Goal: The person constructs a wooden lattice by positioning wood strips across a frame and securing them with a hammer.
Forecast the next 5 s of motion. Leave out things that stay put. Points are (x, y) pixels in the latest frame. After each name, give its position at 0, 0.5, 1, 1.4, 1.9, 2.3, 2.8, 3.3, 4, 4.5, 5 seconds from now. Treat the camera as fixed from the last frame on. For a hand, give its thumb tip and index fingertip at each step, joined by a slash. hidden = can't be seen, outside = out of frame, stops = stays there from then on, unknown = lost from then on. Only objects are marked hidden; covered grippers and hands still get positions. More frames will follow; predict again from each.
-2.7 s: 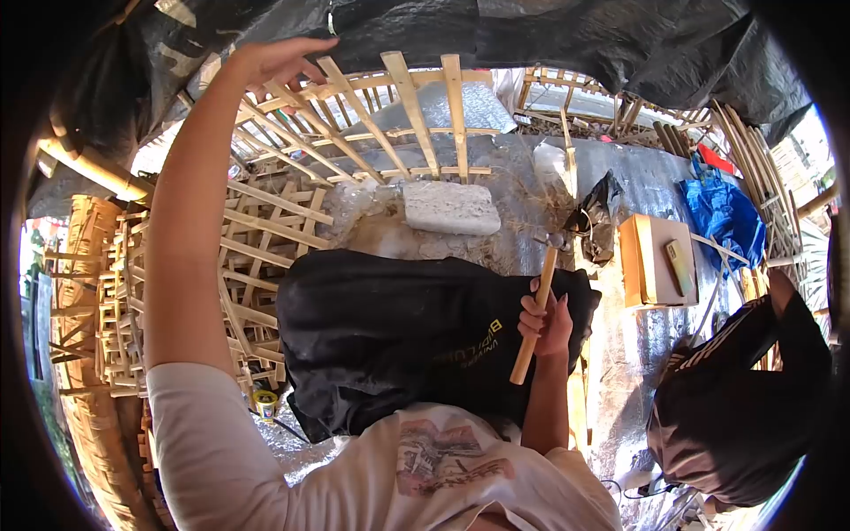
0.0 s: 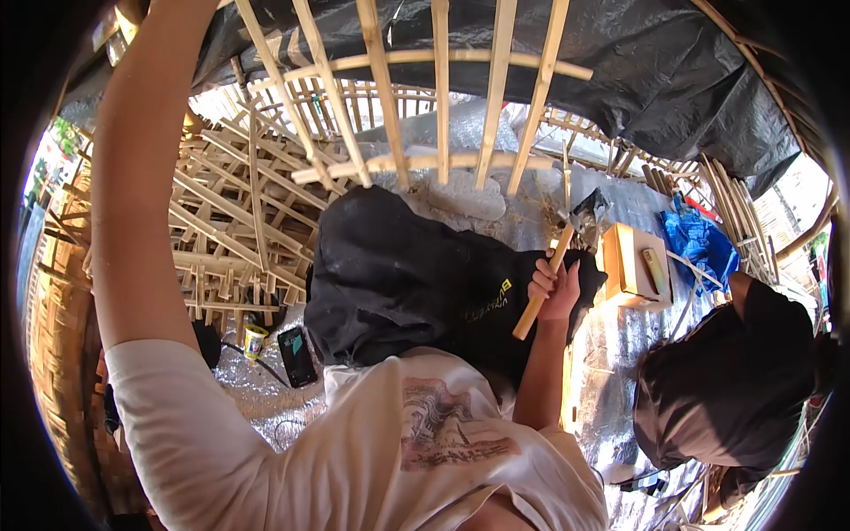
bamboo lattice panel: hidden hidden hidden (433, 152) (439, 144) (442, 147) (436, 142) (447, 158) (451, 174) stops
hammer with wooden handle: hidden hidden hidden (565, 246) (560, 243) (560, 252) (562, 266) (563, 272) (559, 267) stops

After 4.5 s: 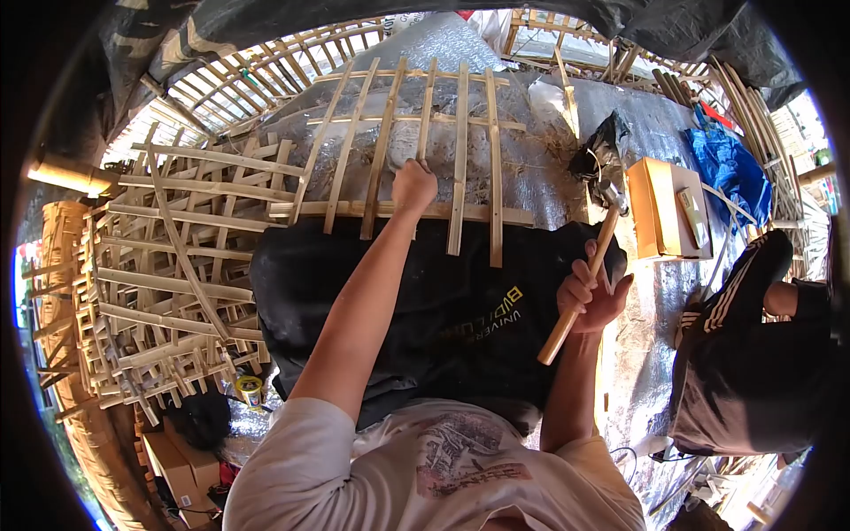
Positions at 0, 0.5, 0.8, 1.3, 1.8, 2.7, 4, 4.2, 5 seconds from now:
hammer with wooden handle: (588, 275) (587, 278) (585, 274) (601, 213) (535, 204) (544, 213) stops
long bamboo strip: hidden hidden hidden hidden hidden hidden (615, 357) (618, 362) (658, 340)
right hand: (636, 278)/(595, 248) (633, 277)/(591, 247) (631, 275)/(589, 245) (589, 179)/(577, 176) (534, 212)/(532, 202) (618, 335)/(627, 329) (622, 382)/(625, 382) (625, 390)/(630, 388) (648, 391)/(649, 390)

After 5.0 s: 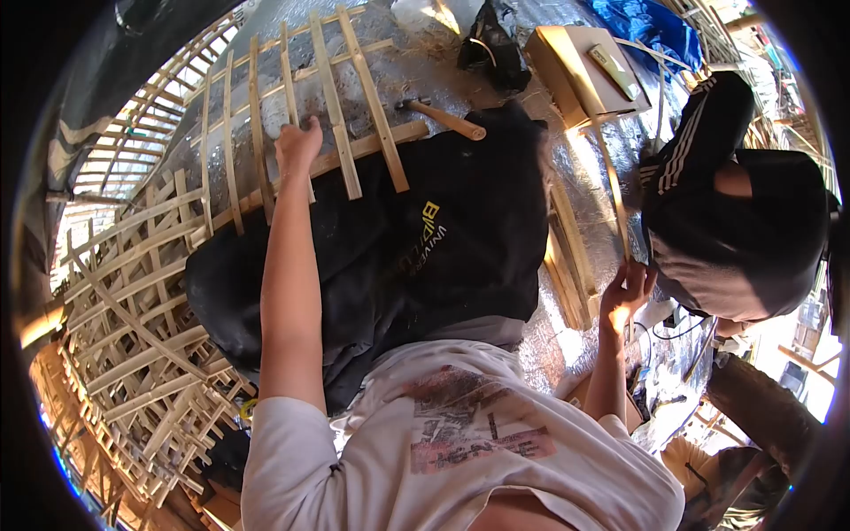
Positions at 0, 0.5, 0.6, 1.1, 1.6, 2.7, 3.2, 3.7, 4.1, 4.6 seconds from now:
hammer with wooden handle: (442, 118) (442, 118) (442, 118) (442, 118) (438, 111) (482, 15) (497, 21) (489, 35) outside (536, 19)
long bamboo strip: (618, 206) (440, 56) (394, 33) outside (349, 6) outside outside outside outside (381, 2)
left hand: (313, 119)/(293, 133) (253, 21)/outside outside unknown
right hand: (627, 263)/(628, 262) (556, 146)/(556, 132) (529, 111)/(530, 94) (444, 105)/(464, 99) (440, 117)/(441, 111) (500, 41)/(503, 29) (504, 45)/(510, 32) (494, 54)/(499, 49) (538, 11)/(540, 23) (529, 39)/(540, 49)

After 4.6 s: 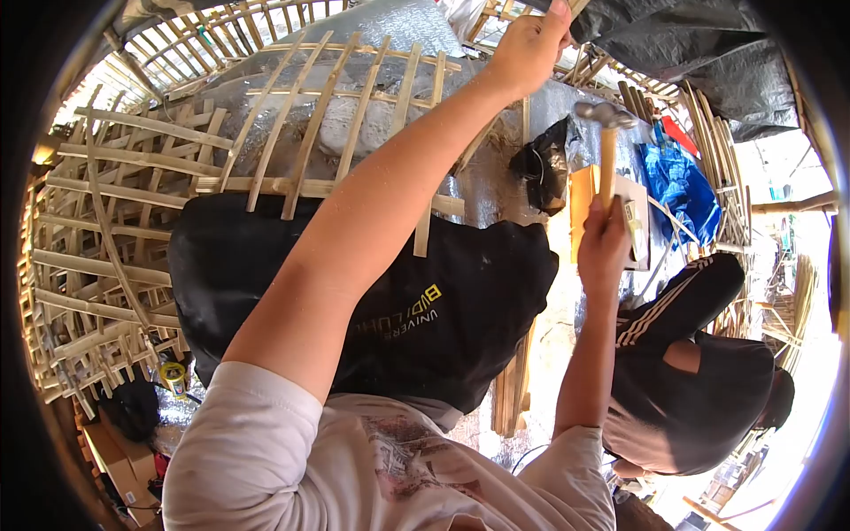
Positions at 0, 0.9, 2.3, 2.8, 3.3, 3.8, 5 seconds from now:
hammer with wooden handle: (607, 179) (617, 175) (573, 179) (602, 229) (601, 240) (604, 247) (618, 234)
long bamboo strip: (507, 100) (509, 102) (506, 105) (515, 95) (530, 131) (562, 135) (574, 136)
left hand: (564, 12)/(558, 59) (562, 7)/(560, 58) (569, 3)/(563, 56) outside/(589, 30) (598, 26)/(606, 66) (651, 42)/(647, 77) (682, 64)/(662, 98)
right hand: (595, 200)/(597, 210) (594, 186)/(589, 192) (573, 194)/(579, 196) (591, 240)/(584, 253) (590, 253)/(583, 265) (592, 259)/(584, 269) (605, 250)/(609, 249)

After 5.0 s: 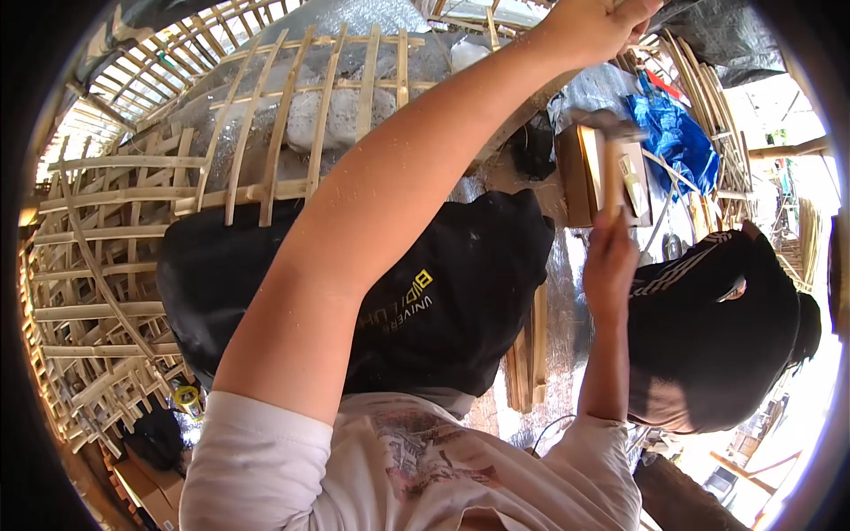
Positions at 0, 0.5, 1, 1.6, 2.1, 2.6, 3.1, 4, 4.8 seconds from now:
hammer with wooden handle: (612, 192) (629, 180) (673, 188) (603, 183) (530, 198) (693, 211) (624, 187) (621, 179) hidden
long bamboo strip: (547, 90) (552, 90) (530, 87) (545, 90) (557, 94) (559, 90) (546, 87) (524, 84) hidden
left hand: outside/(640, 37) (663, 10)/(642, 46) outside/(618, 23) (659, 5)/(634, 41) (676, 28)/(650, 50) (669, 13)/(659, 35) (656, 5)/(640, 36) outside/(612, 12) unknown
right hand: (600, 211)/(605, 210) (607, 204)/(611, 201) (631, 198)/(619, 207) (585, 193)/(590, 193) (550, 209)/(556, 203) (667, 209)/(651, 207) (604, 211)/(610, 209) (595, 199)/(597, 203) unknown

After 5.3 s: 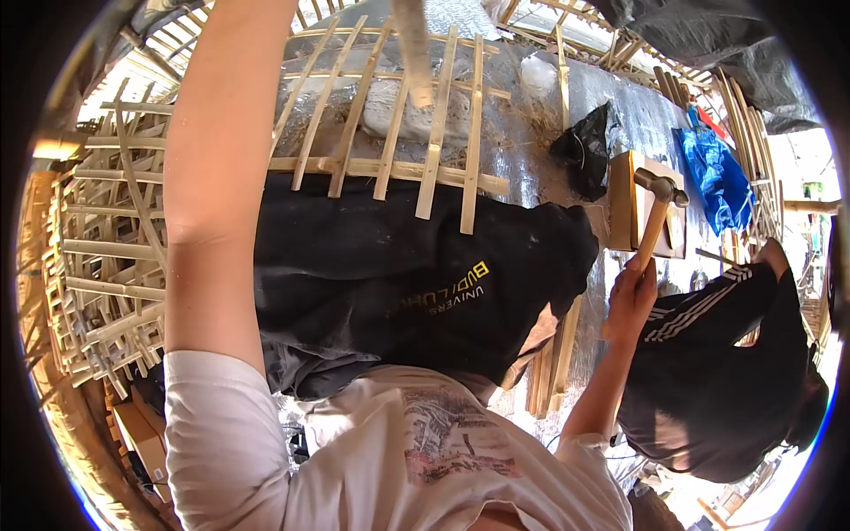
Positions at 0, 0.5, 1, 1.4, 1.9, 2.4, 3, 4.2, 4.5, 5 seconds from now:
hammer with wooden handle: hidden (636, 225) (586, 141) outside outside (456, 99) (434, 132) (471, 220) (489, 235) (629, 307)
long bamboo strip: hidden outside outside outside outside outside outside outside outside (169, 102)

